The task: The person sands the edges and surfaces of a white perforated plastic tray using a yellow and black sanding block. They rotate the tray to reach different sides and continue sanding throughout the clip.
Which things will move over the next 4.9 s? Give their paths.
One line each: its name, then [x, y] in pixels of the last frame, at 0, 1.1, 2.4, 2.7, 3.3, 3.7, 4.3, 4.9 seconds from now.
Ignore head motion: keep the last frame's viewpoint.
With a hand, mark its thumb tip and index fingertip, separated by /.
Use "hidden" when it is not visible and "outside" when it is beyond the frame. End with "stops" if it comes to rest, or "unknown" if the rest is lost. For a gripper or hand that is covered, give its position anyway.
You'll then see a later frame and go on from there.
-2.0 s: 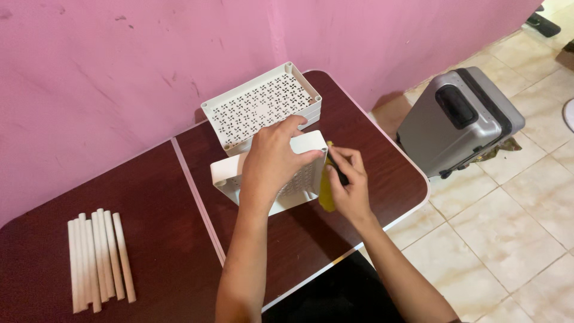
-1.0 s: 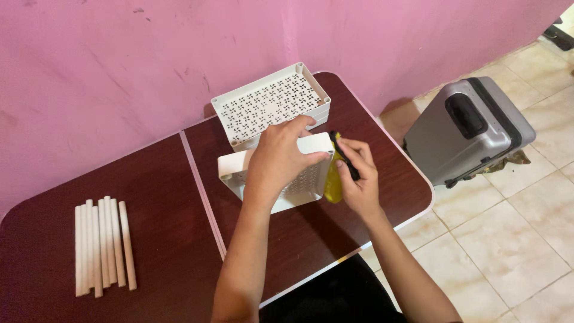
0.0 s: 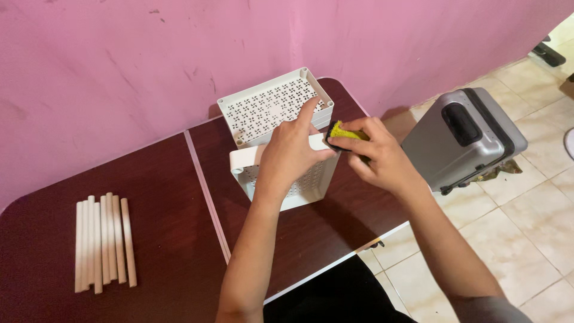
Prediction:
white perforated plastic tray: [283, 171] [289, 182] [291, 188] [290, 185] [281, 187] [277, 188] stops
yellow and black sanding block: [348, 139] [344, 134] [347, 150] [346, 151] [300, 154] [270, 156] [302, 157] [240, 166]
left hand: [334, 156]/[317, 97] [335, 160]/[321, 104] [335, 169]/[333, 121] [292, 174]/[272, 133] [269, 172]/[219, 124] [267, 171]/[214, 125] [264, 176]/[225, 142] [234, 177]/[227, 162]
right hand: [355, 156]/[336, 142] [348, 150]/[329, 136] [356, 166]/[337, 151] [354, 165]/[334, 150] [310, 168]/[290, 159] [282, 168]/[261, 161] [320, 164]/[292, 157] [254, 176]/[228, 171]

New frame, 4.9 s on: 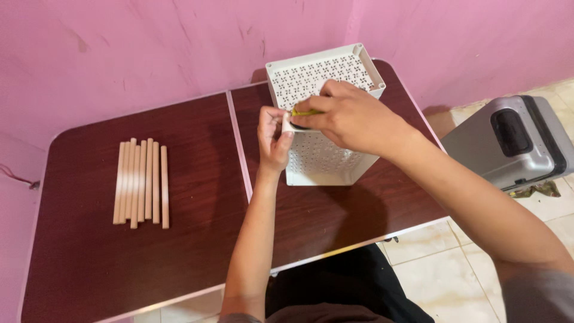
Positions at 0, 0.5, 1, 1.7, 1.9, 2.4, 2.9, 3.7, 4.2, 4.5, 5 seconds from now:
white perforated plastic tray: [326, 150] [330, 147] [329, 147] [333, 147] [341, 146] [342, 147] [344, 147] [367, 155] [331, 163] [342, 161] [343, 162]
yellow and black sanding block: [306, 117] [298, 112] [315, 114] [449, 157] [450, 143] [389, 172] [394, 165] [390, 142] [400, 142] [330, 148] [303, 160]
left hand: [291, 131]/[285, 115] [291, 126]/[285, 114] [293, 125]/[286, 115] [292, 122]/[287, 110] [298, 115]/[302, 100] [401, 137]/[396, 114] [400, 136]/[394, 116] [355, 150]/[349, 122] [281, 160]/[275, 145] [283, 166]/[278, 152] [283, 170]/[276, 156]
right hand: [317, 130]/[293, 121] [306, 124]/[287, 113] [321, 128]/[299, 116] [436, 145]/[424, 127] [442, 130]/[439, 107] [387, 154]/[389, 138] [393, 154]/[397, 132] [383, 162]/[380, 135] [399, 155]/[395, 133] [336, 165]/[326, 147] [312, 172]/[296, 166]

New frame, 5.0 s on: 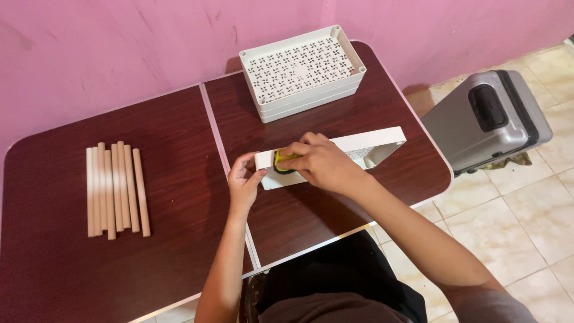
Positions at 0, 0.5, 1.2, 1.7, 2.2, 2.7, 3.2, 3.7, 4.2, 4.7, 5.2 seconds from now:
white perforated plastic tray: [327, 157] [329, 156] [335, 159] [327, 157] [333, 156] [332, 157] [331, 156] [334, 156] [335, 159] [333, 164] [346, 162]
yellow and black sanding block: [286, 161] [254, 155] [267, 154] [392, 129] [260, 161] [358, 137] [251, 164] [254, 158] [273, 163] [401, 136] [419, 126]
left hand: [266, 170]/[258, 155] [268, 168]/[248, 145] [271, 169]/[260, 153] [269, 171]/[261, 152] [268, 168]/[263, 150] [272, 170]/[264, 152] [270, 171]/[261, 158] [270, 169]/[253, 144] [274, 177]/[253, 148] [275, 179]/[265, 158] [329, 175]/[322, 147]
right hand: [296, 172]/[279, 167] [261, 174]/[248, 162] [270, 171]/[259, 156] [389, 141]/[382, 125] [267, 176]/[255, 160] [360, 145]/[353, 127] [259, 183]/[244, 169] [259, 176]/[252, 168] [286, 181]/[263, 168] [402, 146]/[396, 126] [418, 135]/[420, 119]

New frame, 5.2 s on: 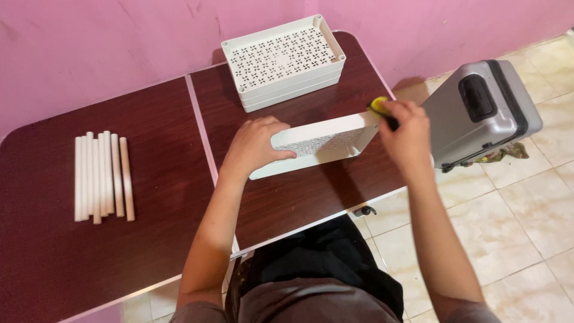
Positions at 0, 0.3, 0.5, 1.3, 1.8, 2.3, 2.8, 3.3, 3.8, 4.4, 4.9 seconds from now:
white perforated plastic tray: [311, 144] [311, 142] [306, 139] [303, 143] [299, 145] [305, 149] [306, 148] [306, 144] stops
yellow and black sanding block: [382, 109] [305, 123] [296, 129] [299, 134] [317, 127] [331, 130] [301, 135] [365, 126] [301, 131] [361, 125] [311, 125]
left hand: [294, 157]/[289, 130] [290, 147]/[286, 113] [287, 147]/[282, 107] [287, 151]/[275, 97] [289, 150]/[275, 96] [291, 152]/[277, 97] [290, 153]/[280, 99] [292, 149]/[284, 109] [286, 145]/[284, 114] [289, 144]/[280, 130] [288, 145]/[279, 130]
right hand: [381, 119]/[382, 103] [309, 138]/[303, 121] [307, 146]/[294, 129] [311, 142]/[297, 134] [326, 139]/[312, 130] [342, 143]/[326, 133] [313, 147]/[298, 139] [377, 141]/[360, 128] [315, 145]/[297, 135] [372, 140]/[355, 128] [320, 141]/[306, 127]

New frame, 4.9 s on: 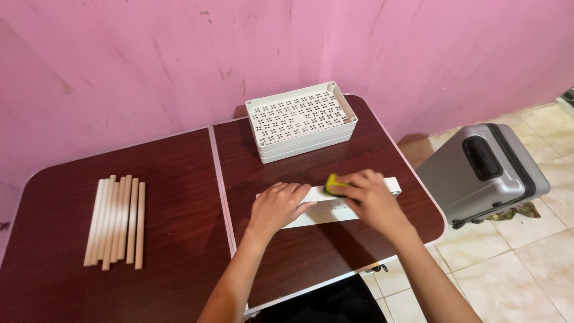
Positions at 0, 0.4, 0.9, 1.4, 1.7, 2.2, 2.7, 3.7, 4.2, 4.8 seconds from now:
white perforated plastic tray: [327, 203] [324, 205] [323, 202] [323, 201] [324, 203] [320, 203] [320, 208] [325, 216] stops
yellow and black sanding block: [337, 186] [381, 185] [374, 184] [369, 180] [330, 189] [341, 182] [373, 182] [386, 182] [310, 192] [378, 185]
left hand: [314, 204]/[305, 189] [315, 207]/[306, 192] [312, 206]/[299, 193] [311, 204]/[299, 191] [311, 206]/[298, 192] [307, 205]/[296, 194] [302, 210]/[294, 173] [306, 214]/[290, 166] stops
right hand: [345, 201]/[332, 188] [375, 198]/[376, 179] [373, 194]/[373, 178] [370, 197]/[364, 179] [333, 199]/[330, 183] [339, 196]/[337, 179] [377, 189]/[371, 175] [387, 189]/[381, 173] [317, 200]/[312, 187] [380, 193]/[374, 180]

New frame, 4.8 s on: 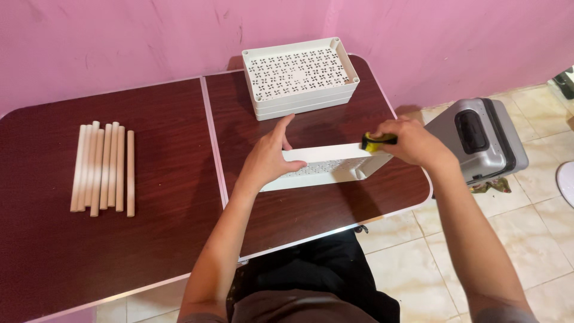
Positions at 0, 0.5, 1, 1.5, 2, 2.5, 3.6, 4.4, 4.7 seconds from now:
yellow and black sanding block: [377, 141] [303, 149] [345, 147] [382, 141] [365, 163] [377, 177] [341, 145] [344, 140] [273, 151]
left hand: [303, 167]/[292, 113] [304, 165]/[291, 112] [308, 166]/[300, 136] [323, 158]/[317, 123] [366, 146]/[361, 131] [376, 162]/[374, 151] [278, 174]/[271, 151] [285, 169]/[267, 148] [281, 170]/[252, 131]
right hand: [378, 148]/[373, 136] [310, 157]/[302, 144] [352, 164]/[336, 145] [378, 140]/[382, 122] [371, 159]/[375, 143] [377, 170]/[380, 148] [347, 150]/[342, 130] [349, 155]/[347, 131] [286, 163]/[276, 144]

